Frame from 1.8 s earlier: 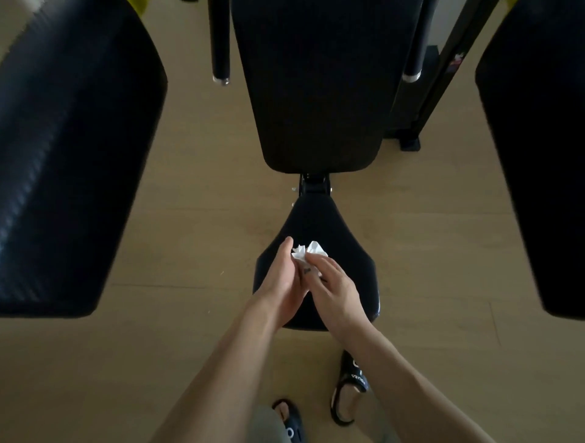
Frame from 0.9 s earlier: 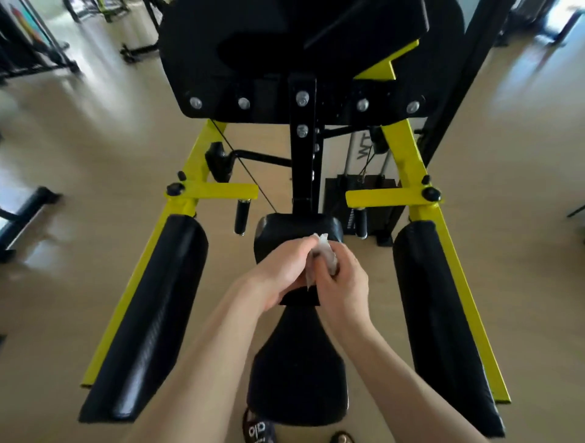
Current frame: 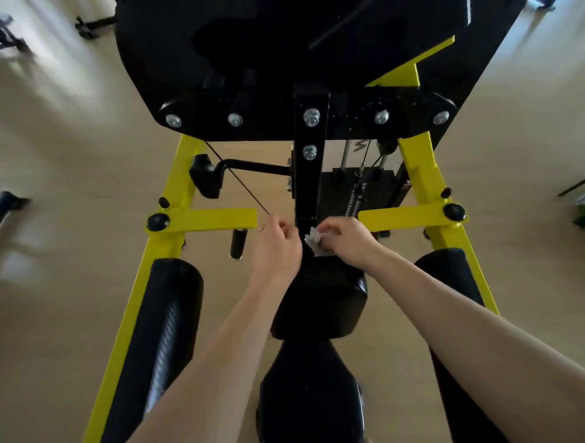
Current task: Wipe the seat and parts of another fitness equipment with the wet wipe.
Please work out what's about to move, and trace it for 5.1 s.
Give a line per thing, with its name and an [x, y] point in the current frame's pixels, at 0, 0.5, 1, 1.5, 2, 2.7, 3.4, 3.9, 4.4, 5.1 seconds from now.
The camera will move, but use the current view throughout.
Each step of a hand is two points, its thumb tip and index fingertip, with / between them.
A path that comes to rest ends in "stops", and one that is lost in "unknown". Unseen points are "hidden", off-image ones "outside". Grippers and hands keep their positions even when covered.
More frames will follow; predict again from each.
white wet wipe: [317, 241] [306, 255] [299, 228] [296, 223] [311, 244] [332, 85] [328, 93] [309, 72] [316, 94] [298, 119]
left hand: [289, 223]/[291, 225] [285, 222]/[288, 230] [286, 224]/[289, 232] [288, 224]/[290, 231] [289, 224]/[288, 231] [288, 105]/[296, 98] [315, 102]/[297, 109] [278, 74]/[279, 78] [309, 92]/[306, 68] [290, 134]/[292, 138]
right hand: [320, 237]/[314, 234] [312, 251]/[304, 247] [316, 235]/[297, 227] [309, 226]/[292, 218] [312, 242]/[300, 239] [331, 105]/[315, 111] [339, 103]/[310, 108] [295, 108]/[285, 93] [324, 121]/[322, 48] [335, 100]/[332, 77]

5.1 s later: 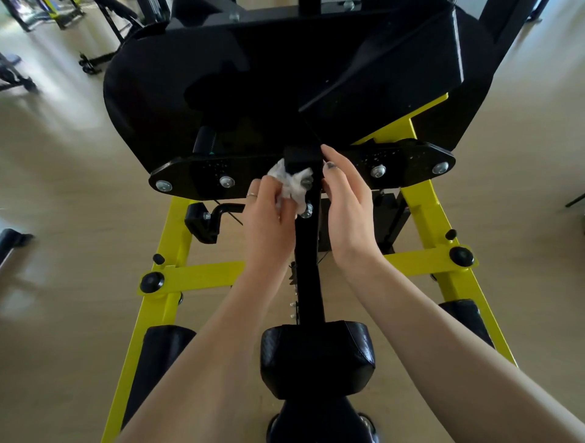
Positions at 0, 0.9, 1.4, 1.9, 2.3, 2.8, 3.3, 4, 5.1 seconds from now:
white wet wipe: [292, 182] [277, 168] [323, 152] [287, 156] [281, 164] [271, 154] [259, 178] [207, 187] [202, 194]
left hand: [284, 195]/[286, 203] [273, 176]/[276, 173] [321, 176]/[322, 170] [275, 165]/[275, 168] [276, 182]/[276, 178] [261, 164]/[260, 161] [249, 187]/[250, 184] [199, 192]/[205, 194] [205, 195]/[203, 201]
right hand: [329, 167]/[324, 142] [340, 173]/[328, 153] [347, 167]/[318, 175] [334, 143]/[317, 128] [302, 137]/[281, 142] [300, 148]/[287, 141] [297, 148]/[289, 136] [268, 147]/[266, 151] [271, 151]/[268, 152]

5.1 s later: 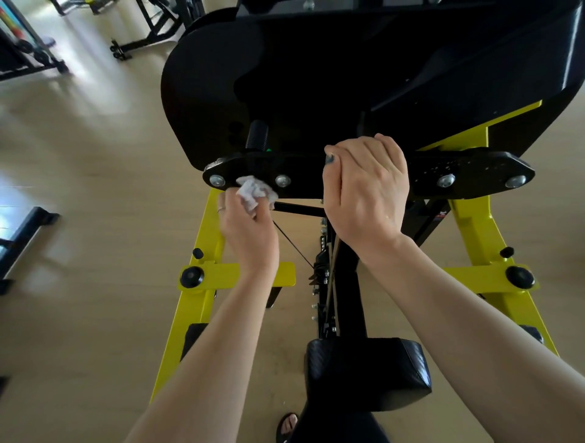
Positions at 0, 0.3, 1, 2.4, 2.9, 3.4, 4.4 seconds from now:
white wet wipe: [255, 192] [216, 168] [298, 151] [396, 200] [407, 173] [421, 138] [439, 160]
left hand: [257, 193]/[256, 199] [213, 176]/[212, 180] [290, 164]/[287, 162] [399, 199]/[390, 200] unknown
right hand: [342, 152]/[334, 152] [343, 152]/[333, 153] [367, 148]/[355, 126] [511, 171]/[501, 144] [511, 174]/[501, 150] [516, 171]/[503, 149] [581, 158]/[528, 155]

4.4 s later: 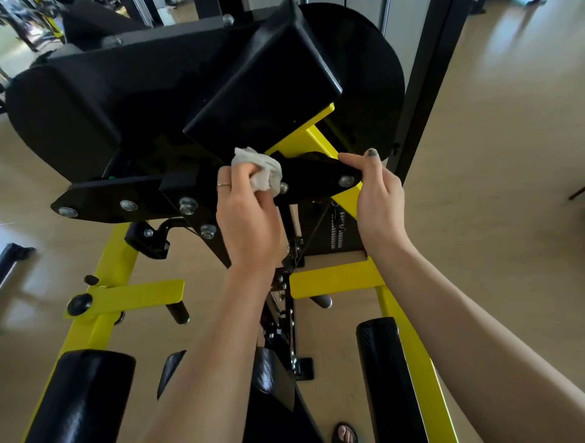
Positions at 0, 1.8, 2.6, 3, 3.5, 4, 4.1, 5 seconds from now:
white wet wipe: [261, 170] [322, 181] [238, 66] [257, 33] [245, 39] [182, 134] [176, 119] [252, 120]
left hand: [258, 183]/[254, 174] [331, 196]/[331, 194] [210, 60]/[220, 45] [241, 45]/[259, 48] [228, 64]/[245, 39] [181, 134]/[188, 132] [177, 128]/[170, 123] [266, 131]/[264, 130]
right hand: [374, 156]/[341, 156] [376, 156]/[347, 154] [302, 60]/[321, 25] [297, 57]/[315, 27] [299, 52]/[317, 26] [293, 61]/[315, 29] [292, 61]/[315, 29] [365, 111]/[363, 98]

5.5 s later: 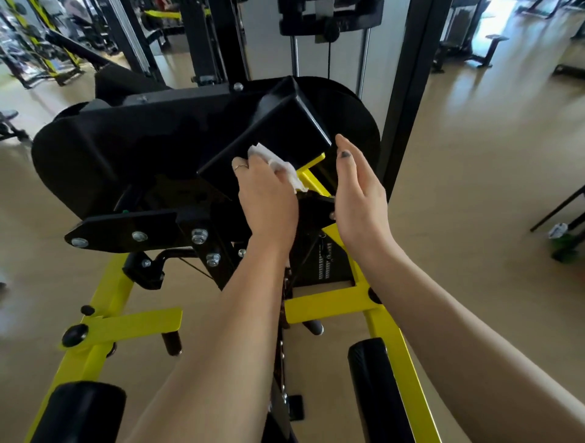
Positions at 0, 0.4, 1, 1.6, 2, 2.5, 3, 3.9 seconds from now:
white wet wipe: [279, 167] [320, 145] [330, 104] [319, 99] [325, 112] [302, 172] [298, 170] [270, 178]
left hand: [270, 166]/[257, 154] [311, 152]/[304, 148] [323, 106]/[314, 116] [296, 72]/[302, 84] [295, 69]/[302, 82] [296, 71]/[301, 86] stops
right hand: [346, 153]/[342, 131] [357, 139]/[342, 128] [339, 133]/[327, 112] [334, 101]/[311, 105] [340, 110]/[314, 127] [313, 168]/[287, 175] [308, 159]/[313, 152] [277, 191]/[262, 171]

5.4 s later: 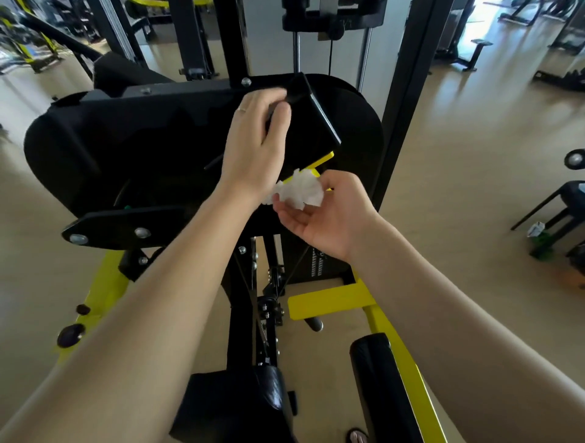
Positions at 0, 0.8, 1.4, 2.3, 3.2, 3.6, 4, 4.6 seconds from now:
white wet wipe: [299, 190] [235, 384] outside outside outside outside outside outside
left hand: [281, 103]/[285, 93] [219, 367]/[218, 363] outside outside outside outside outside outside
right hand: [306, 188]/[286, 183] [231, 376]/[224, 371] outside outside outside outside outside outside

